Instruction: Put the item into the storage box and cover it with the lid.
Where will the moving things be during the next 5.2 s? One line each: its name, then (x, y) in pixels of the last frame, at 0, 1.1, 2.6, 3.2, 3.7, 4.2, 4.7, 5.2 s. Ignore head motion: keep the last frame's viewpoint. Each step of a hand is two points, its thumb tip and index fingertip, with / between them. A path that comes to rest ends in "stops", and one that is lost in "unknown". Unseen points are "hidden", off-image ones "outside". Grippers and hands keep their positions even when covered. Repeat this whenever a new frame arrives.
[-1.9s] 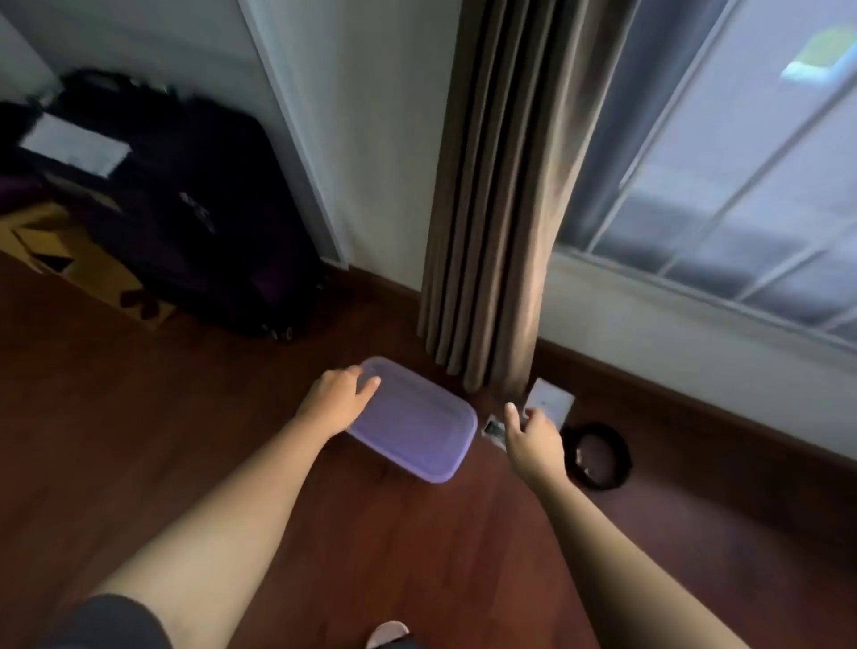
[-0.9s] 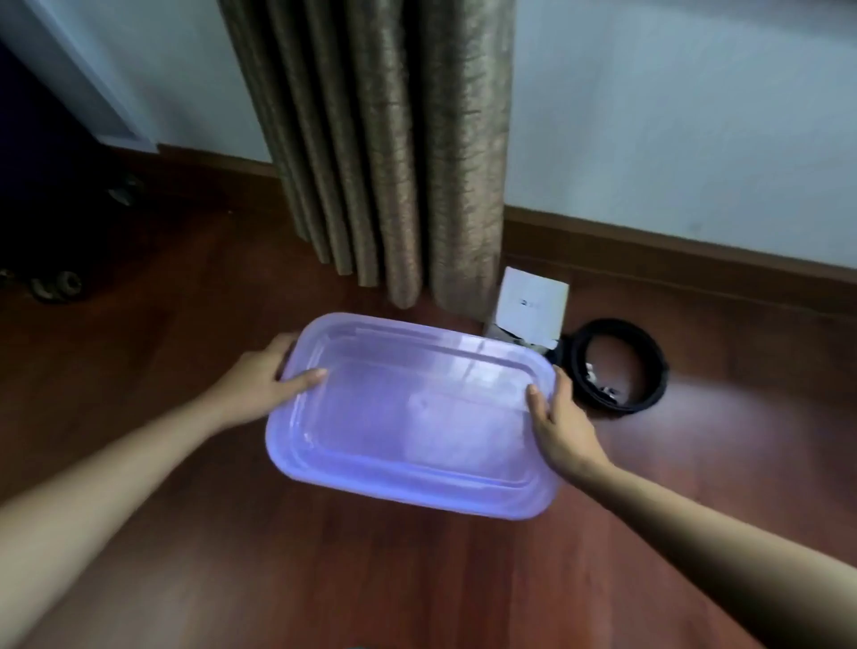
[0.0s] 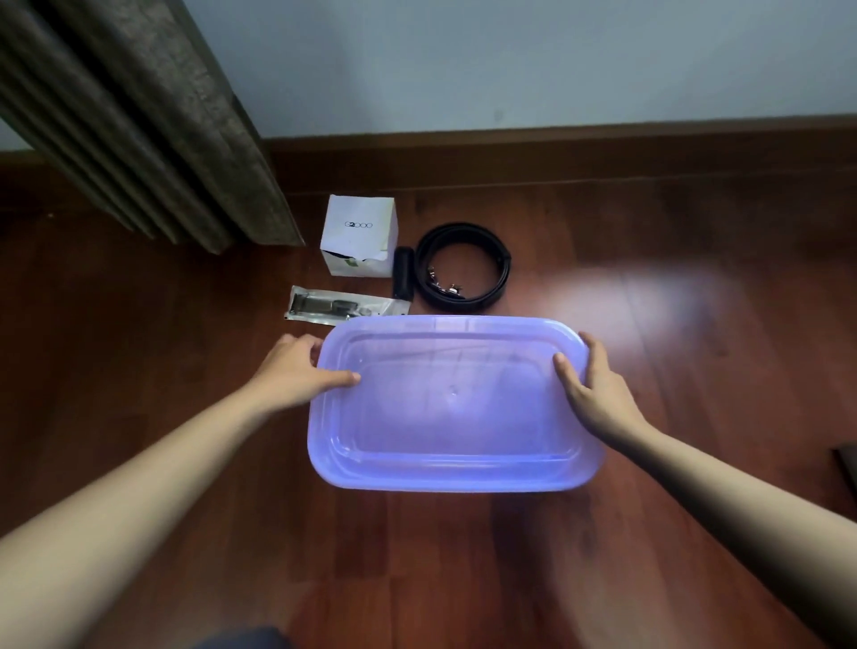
translucent purple lid: (455, 400) (460, 404) (629, 317) stops
coiled black belt: (462, 268) (462, 268) (462, 268) (462, 268) (464, 258) (483, 379) (486, 411) (510, 405)
left hand: (362, 372)/(331, 351) (342, 351)/(324, 359) (573, 298)/(556, 294) (504, 290)/(483, 249) (460, 298)/(462, 287) (430, 427)/(436, 433) (467, 443)/(451, 424) (472, 402)/(457, 403)
right hand: (560, 354)/(575, 339) (569, 348)/(580, 344) (712, 364)/(749, 381) (563, 354)/(572, 315) (556, 361)/(557, 327) (563, 361)/(552, 329) (566, 363)/(554, 327) (571, 362)/(553, 328)

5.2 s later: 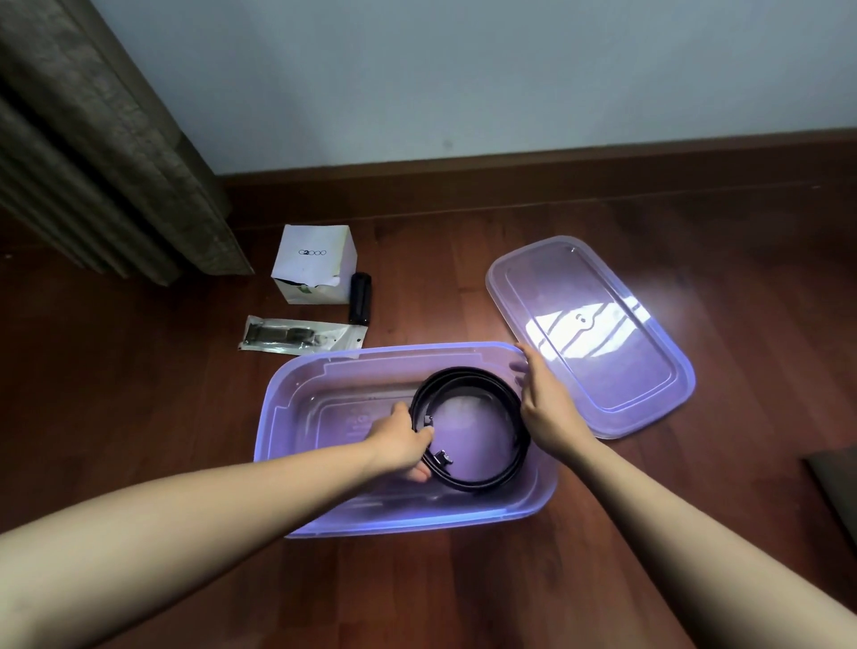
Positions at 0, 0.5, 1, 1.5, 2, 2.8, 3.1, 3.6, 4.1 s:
small white cardboard box: (315, 264) (318, 256) (311, 248) (322, 420) (345, 420) (305, 419) stops
watch strap in plastic packet: (303, 336) (303, 336) (303, 336) (303, 336) (303, 336) (314, 336) (331, 294) (420, 400) (415, 408)
left hand: (429, 426)/(414, 428) (340, 259)/(319, 251) (335, 271)/(324, 238) (334, 486)/(347, 430) (366, 462)/(385, 399) (284, 354)/(291, 312) (303, 321)/(294, 298) (414, 402)/(425, 387) (420, 429)/(415, 384)

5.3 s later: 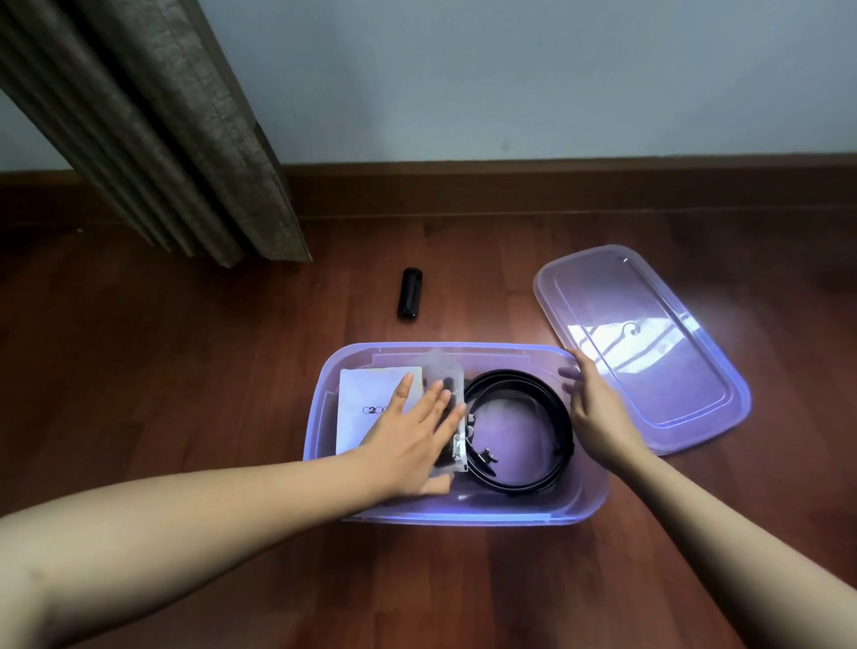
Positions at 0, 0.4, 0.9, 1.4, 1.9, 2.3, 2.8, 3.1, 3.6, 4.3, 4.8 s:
translucent purple lid: (640, 344) (640, 344) (640, 344) (640, 344) (640, 344) (640, 344) (640, 344) (640, 344) (640, 344) (659, 326) (522, 314)
small black cylindrical device: (410, 293) (410, 293) (410, 293) (410, 293) (410, 293) (415, 286) (523, 432) (526, 418) (517, 429) stops
left hand: (455, 471)/(440, 416) (429, 447)/(455, 394) (449, 486)/(445, 404) (406, 461)/(409, 371) (422, 300)/(413, 271) (417, 295)/(411, 273) (507, 430)/(511, 420) (512, 425)/(515, 410) (550, 294)/(535, 273) (579, 260)/(554, 219) (415, 286)/(396, 268)
right hand: (578, 385)/(563, 351) (578, 385)/(563, 351) (577, 383)/(563, 351) (580, 386)/(563, 352) (579, 387)/(562, 352) (577, 384)/(560, 351) (576, 383)/(563, 351) (571, 381)/(562, 350) (664, 379)/(725, 374) (724, 391)/(772, 405) (644, 319)/(671, 296)

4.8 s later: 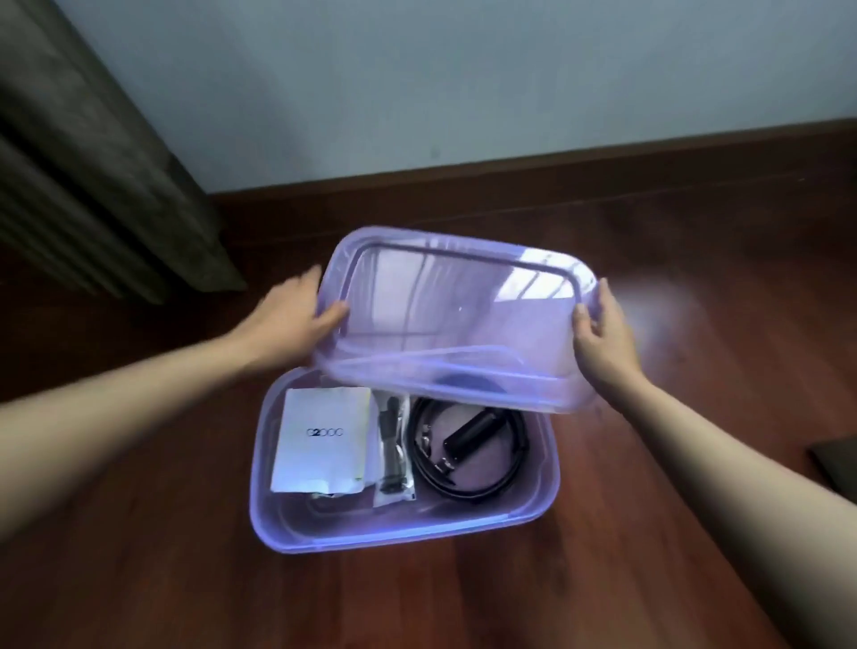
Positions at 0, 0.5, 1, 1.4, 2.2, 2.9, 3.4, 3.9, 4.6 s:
purple plastic storage box: (404, 455) (404, 455) (407, 449) (408, 447) (301, 452) outside outside outside outside
translucent purple lid: (458, 316) (405, 435) (404, 440) (406, 440) (296, 446) outside outside outside outside
left hand: (347, 301)/(327, 285) (275, 459)/(261, 444) (275, 444)/(250, 415) (277, 435)/(264, 426) (126, 425)/(163, 476) outside outside outside outside
right hand: (577, 306)/(601, 281) (515, 392)/(529, 353) (520, 392)/(532, 363) (510, 392)/(510, 398) (408, 344)/(411, 384) outside outside outside outside

